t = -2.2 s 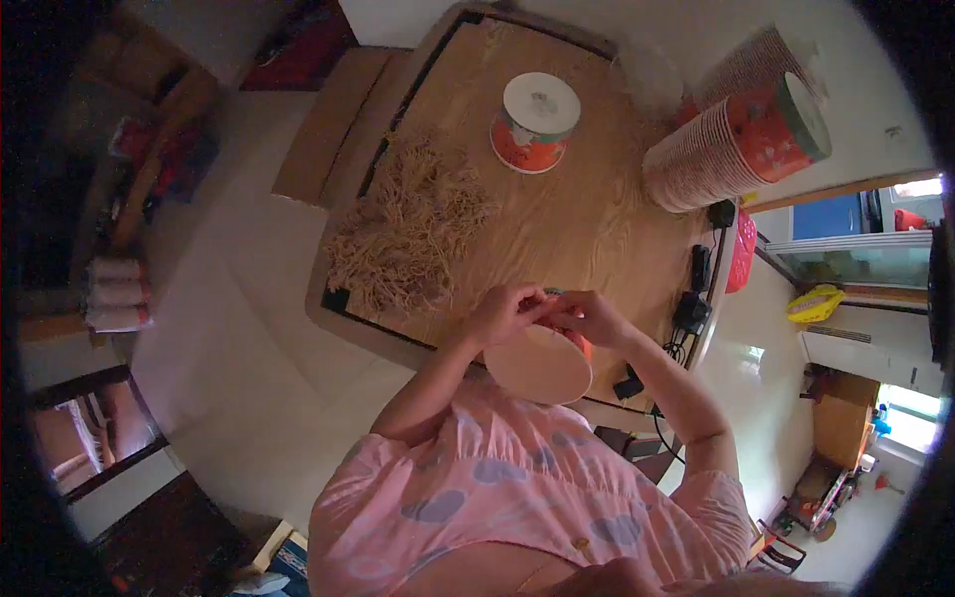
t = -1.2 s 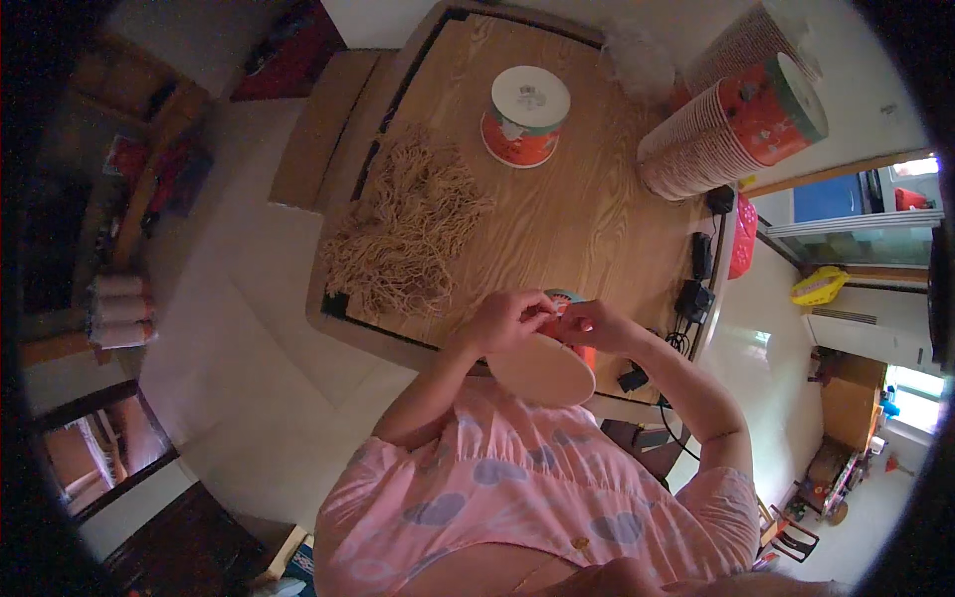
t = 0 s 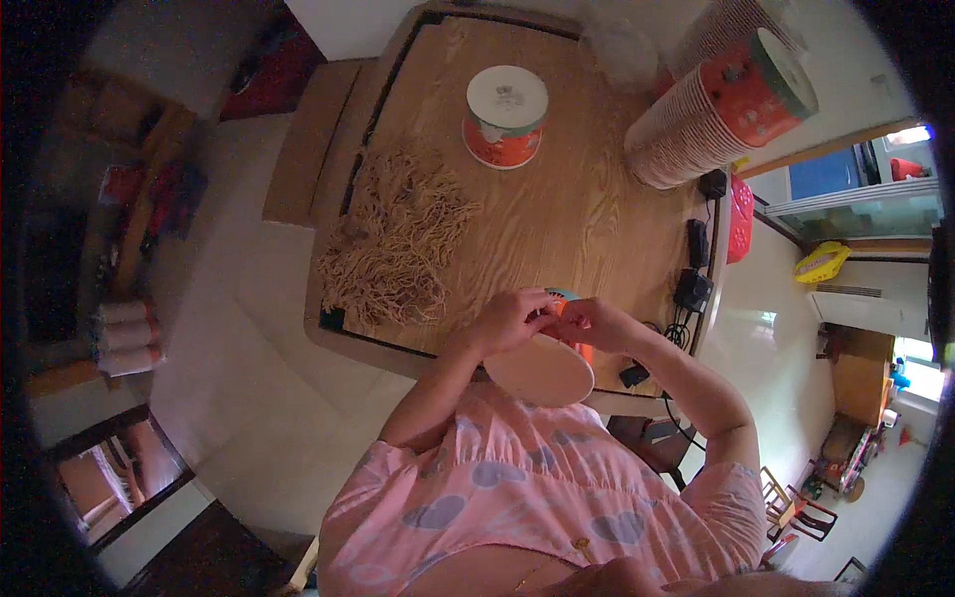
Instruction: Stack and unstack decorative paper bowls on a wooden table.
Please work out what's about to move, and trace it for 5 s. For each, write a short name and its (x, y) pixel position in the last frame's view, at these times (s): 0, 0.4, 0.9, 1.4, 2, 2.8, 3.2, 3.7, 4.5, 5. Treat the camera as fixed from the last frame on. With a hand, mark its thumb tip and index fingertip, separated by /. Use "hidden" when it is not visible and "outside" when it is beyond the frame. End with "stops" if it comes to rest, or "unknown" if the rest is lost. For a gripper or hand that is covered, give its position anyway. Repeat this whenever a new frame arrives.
orange decorated paper bowl: (543, 361) (561, 326) (559, 289) (547, 299) (550, 313) stops
thin tan twine handle: hidden (567, 289) hidden hidden hidden hidden hidden hidden (518, 278) (520, 282)
left hand: (551, 320)/(552, 311) (539, 307)/(534, 303) (511, 285)/(509, 282) (498, 276)/(497, 273) (549, 325)/(548, 318) (506, 296)/(512, 301) (502, 291)/(505, 289) (505, 293)/(506, 293) (506, 277)/(512, 267) (511, 279)/(506, 281)
right hand: (559, 333)/(560, 330) (591, 283)/(598, 283) (610, 290)/(613, 293) (591, 339)/(592, 342) (537, 291)/(530, 297) (527, 308)/(517, 311) (522, 309)/(519, 307) (519, 303)/(522, 298) (529, 286)/(529, 289) (521, 291)/(525, 287)

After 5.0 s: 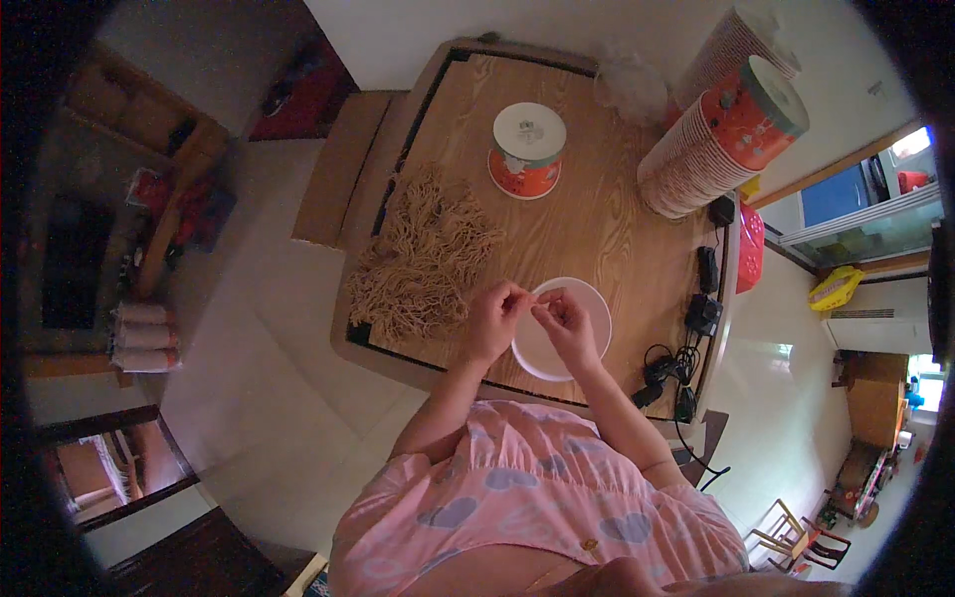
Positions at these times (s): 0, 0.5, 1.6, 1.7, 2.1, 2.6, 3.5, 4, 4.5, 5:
orange decorated paper bowl: (561, 328) (562, 329) (560, 329) (560, 330) (563, 328) (569, 347) (575, 374) (559, 370) (538, 367) (565, 364)
thin tan twine handle: (536, 301) (535, 303) hidden hidden hidden hidden (549, 326) hidden hidden hidden
left hand: (527, 298)/(523, 301) (533, 295)/(523, 303) (523, 293)/(535, 284) (522, 296)/(531, 288) (525, 295)/(529, 294) (535, 304)/(535, 304) (570, 362)/(566, 347) (570, 345)/(560, 321) (534, 288)/(531, 275) (554, 306)/(558, 303)
right hand: (536, 309)/(540, 306) (537, 311)/(540, 310) (541, 296)/(542, 298) (540, 295)/(540, 297) (508, 353)/(504, 339) (534, 285)/(544, 285) (548, 310)/(552, 306) (560, 300)/(562, 298) (554, 307)/(555, 304) (556, 295)/(555, 295)

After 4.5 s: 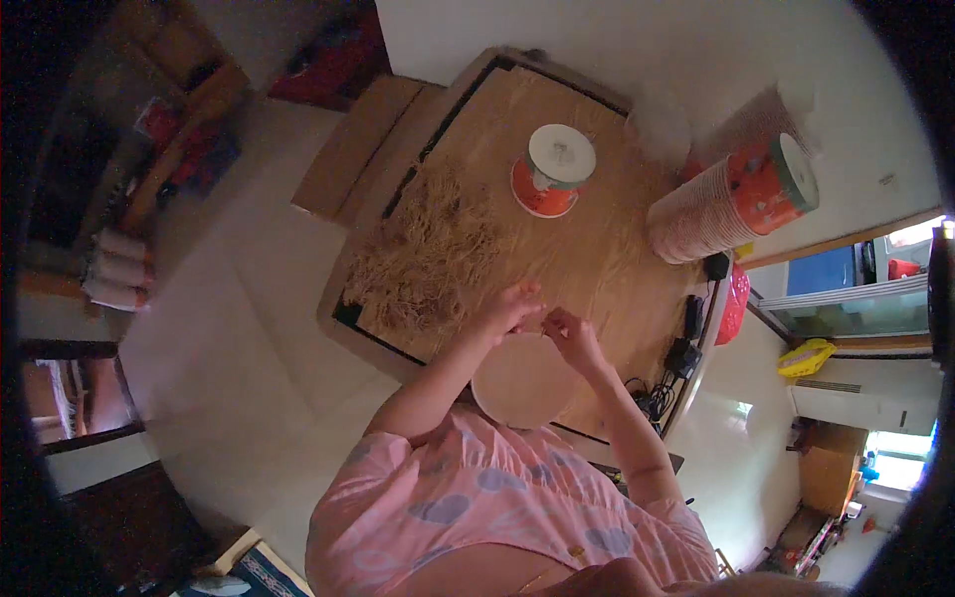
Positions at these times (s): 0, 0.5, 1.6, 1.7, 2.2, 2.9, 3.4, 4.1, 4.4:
orange decorated paper bowl: (525, 378) (550, 379) (550, 386) (548, 386) (545, 386) stops
left hand: (536, 301)/(535, 289) (551, 322)/(553, 321) (546, 329)/(541, 328) (541, 326)/(539, 320) (542, 336)/(545, 324) (537, 335)/(544, 331) (540, 339)/(538, 331) (540, 336)/(536, 330) (532, 320)/(535, 326)

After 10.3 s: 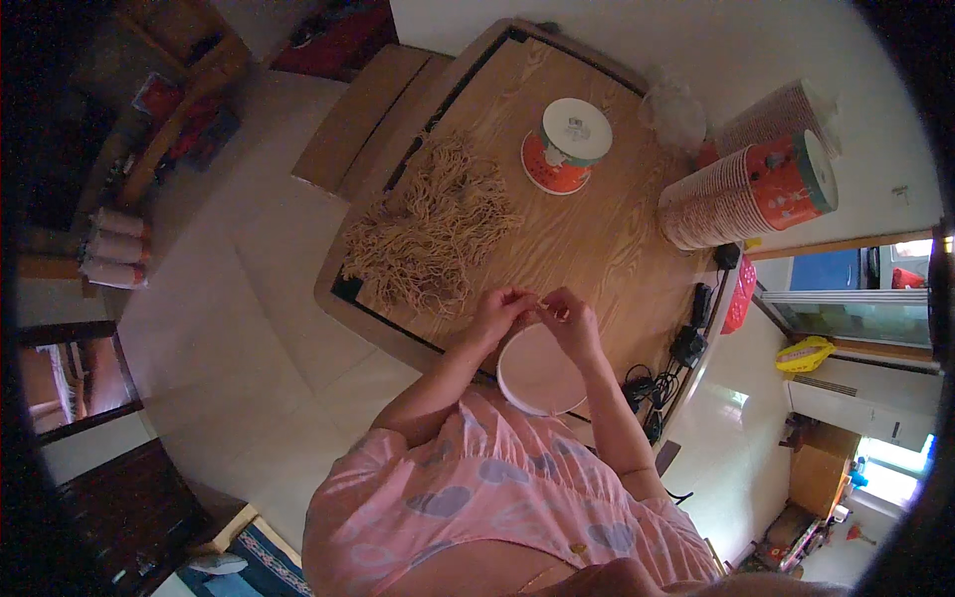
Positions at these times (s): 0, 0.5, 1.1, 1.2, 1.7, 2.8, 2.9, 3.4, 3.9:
left hand: (532, 299)/(534, 298) (527, 297)/(527, 301) (529, 293)/(532, 297) (532, 297)/(535, 299) (535, 297)/(536, 299) (527, 282)/(525, 273) (525, 282)/(523, 273) (555, 329)/(558, 320) (558, 333)/(557, 324)
right hand: (543, 309)/(549, 306) (543, 309)/(548, 308) (548, 306)/(551, 304) (547, 305)/(551, 302) (547, 304)/(551, 302) (552, 311)/(552, 315) (554, 317)/(553, 319) (563, 331)/(564, 329) (565, 338)/(569, 343)

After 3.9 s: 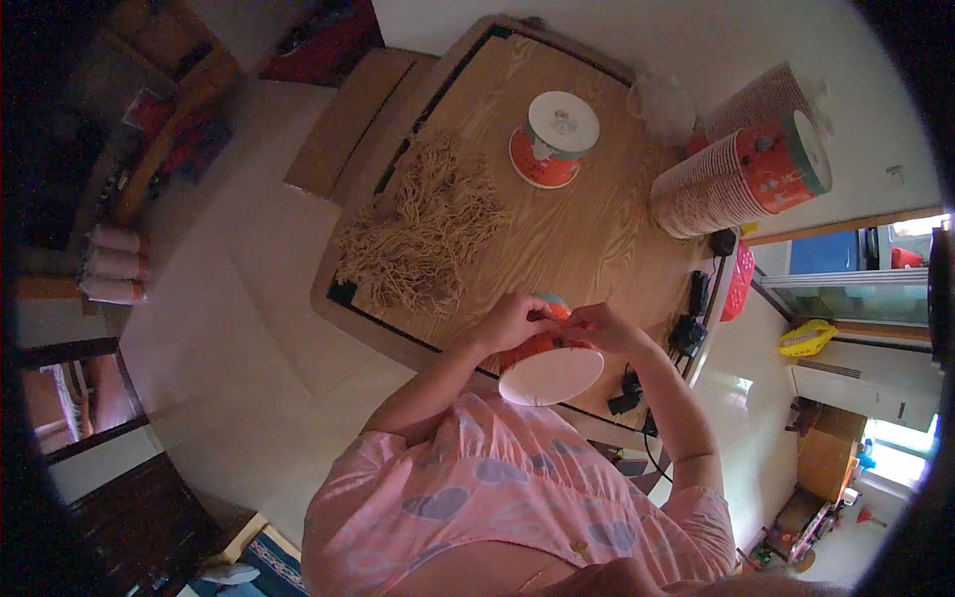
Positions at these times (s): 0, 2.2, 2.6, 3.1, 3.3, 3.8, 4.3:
orange decorated paper bowl: (549, 355) (544, 343) (540, 343) (618, 242) (703, 248) (856, 214) (819, 161)
left hand: (554, 326)/(553, 318) (541, 300)/(538, 301) (564, 317)/(563, 318) (578, 268)/(577, 271) (637, 289)/(633, 285) (819, 248)/(818, 256) (779, 204)/(777, 203)
right hand: (561, 332)/(566, 337) (563, 300)/(552, 287) (565, 294)/(542, 266) (666, 269)/(659, 254) (752, 289)/(762, 281) (881, 263)/(888, 265) (859, 199)/(864, 196)

